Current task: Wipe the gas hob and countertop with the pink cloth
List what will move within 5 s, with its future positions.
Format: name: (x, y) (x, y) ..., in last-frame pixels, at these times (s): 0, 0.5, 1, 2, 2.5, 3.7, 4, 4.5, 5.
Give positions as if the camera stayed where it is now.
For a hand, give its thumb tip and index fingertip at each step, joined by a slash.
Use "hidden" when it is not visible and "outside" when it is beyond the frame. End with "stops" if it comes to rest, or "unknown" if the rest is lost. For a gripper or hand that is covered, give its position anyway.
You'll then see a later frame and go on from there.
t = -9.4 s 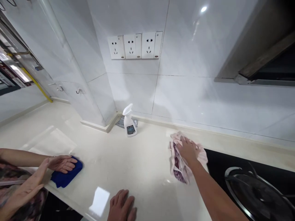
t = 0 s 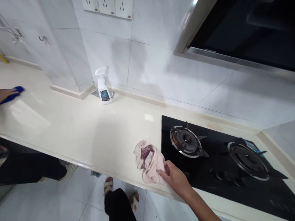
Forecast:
pink cloth: (149, 161) (151, 162) (150, 160) (141, 147) (139, 139) (136, 140) (140, 125) (154, 80) (140, 122)
right hand: (159, 169)/(165, 171) (169, 179)/(168, 179) (168, 172)/(166, 173) (164, 152)/(162, 152) (171, 129)/(169, 126) (163, 167)/(159, 164) (175, 122)/(170, 123) (273, 39)/(249, 47) (175, 102)/(178, 97)

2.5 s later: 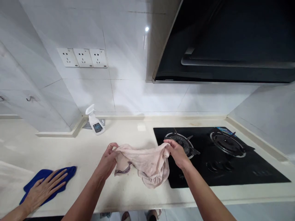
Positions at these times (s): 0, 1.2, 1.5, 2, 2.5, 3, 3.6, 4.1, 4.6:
pink cloth: (144, 163) (141, 163) (140, 149) (141, 116) (139, 147) (138, 158) (116, 168) (147, 135) hidden
left hand: (121, 152)/(118, 148) (122, 180)/(119, 185) (122, 138)/(119, 139) (107, 101)/(100, 105) (117, 122)/(113, 126) (107, 186)/(109, 181) (98, 183)/(96, 171) (100, 181)/(99, 170) (104, 180)/(104, 172)
right hand: (166, 145)/(163, 142) (172, 181)/(168, 179) (167, 139)/(164, 139) (195, 97)/(188, 96) (161, 125)/(162, 119) (166, 177)/(162, 171) (103, 181)/(100, 169) (139, 137)/(141, 132) unknown

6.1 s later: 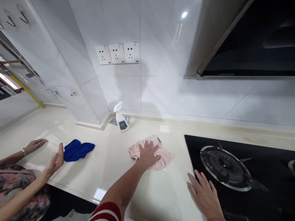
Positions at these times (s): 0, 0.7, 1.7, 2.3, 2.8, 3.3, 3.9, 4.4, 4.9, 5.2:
pink cloth: (151, 153) (115, 192) (106, 182) (165, 215) (95, 189) (141, 205) (177, 215) (174, 173) (186, 140) (189, 138)
left hand: (160, 157)/(157, 147) (128, 197)/(127, 180) (117, 180)/(116, 168) outside/(183, 218) (100, 206)/(105, 189) outside/(159, 210) (147, 186)/(150, 176) (134, 175)/(136, 168) stops
right hand: (191, 186)/(189, 175) (191, 184)/(190, 175) (192, 185)/(190, 176) (195, 185)/(190, 176) (194, 184)/(191, 176) (194, 183)/(192, 173) (183, 212)/(180, 196) (172, 163)/(168, 159) (184, 135)/(188, 133) (182, 134)/(191, 133)

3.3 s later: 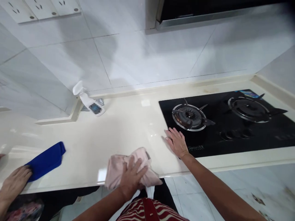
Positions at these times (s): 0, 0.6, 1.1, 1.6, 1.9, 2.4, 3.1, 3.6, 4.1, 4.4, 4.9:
pink cloth: (131, 170) (158, 164) (153, 137) (160, 106) (162, 104) (168, 132) (206, 149) (138, 163) (222, 160) (212, 139) (225, 142)
left hand: (141, 185)/(145, 168) (131, 156)/(132, 147) (119, 152)/(119, 145) (118, 152)/(119, 145) (118, 152)/(119, 145) (118, 151)/(119, 144) (119, 149)/(119, 144) (118, 150)/(118, 143) (118, 149)/(118, 143) (129, 138)/(126, 133) (142, 138)/(138, 134)
right hand: (168, 138)/(166, 131) (161, 161)/(158, 151) (149, 130)/(146, 128) (157, 102)/(160, 100) (155, 102)/(163, 99) (165, 135)/(164, 128) (197, 150)/(200, 149) (131, 178)/(131, 165) (228, 161)/(229, 158) (209, 140)/(210, 132) (233, 137)/(233, 134)

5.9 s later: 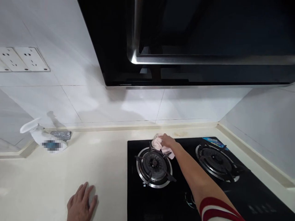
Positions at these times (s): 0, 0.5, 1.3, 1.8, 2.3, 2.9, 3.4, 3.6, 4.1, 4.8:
pink cloth: (162, 146) (184, 157) (182, 190) outside (192, 194) (194, 169) (222, 189) (230, 206) outside (192, 173)
right hand: (159, 142)/(160, 138) (182, 157)/(182, 150) (174, 205)/(170, 192) outside unknown

